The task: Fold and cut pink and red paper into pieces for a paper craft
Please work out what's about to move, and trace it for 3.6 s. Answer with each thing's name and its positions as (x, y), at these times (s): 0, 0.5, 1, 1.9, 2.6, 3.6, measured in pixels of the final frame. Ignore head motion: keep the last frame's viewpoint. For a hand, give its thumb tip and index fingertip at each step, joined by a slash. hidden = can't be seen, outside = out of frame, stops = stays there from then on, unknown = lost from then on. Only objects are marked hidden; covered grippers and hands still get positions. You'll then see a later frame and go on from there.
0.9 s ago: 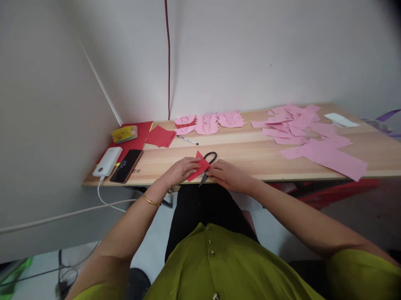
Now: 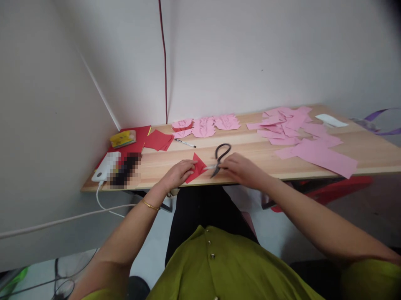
black-handled scissors: (220, 160) (248, 148) stops
folded red paper triangle: (197, 168) (197, 171) (194, 168) (196, 174) (191, 127) (201, 132)
small red paper rectangle: hidden (196, 159) (267, 119) (257, 125) stops
left hand: (193, 172)/(196, 172) (193, 171)/(198, 168) (190, 170)/(194, 167) (189, 193)/(184, 163) (190, 128)/(189, 133) (195, 124)/(192, 128)
right hand: (225, 172)/(219, 170) (208, 165)/(202, 163) (267, 121)/(269, 119) (202, 185)/(198, 180) (201, 124)/(200, 131) (207, 125)/(207, 128)

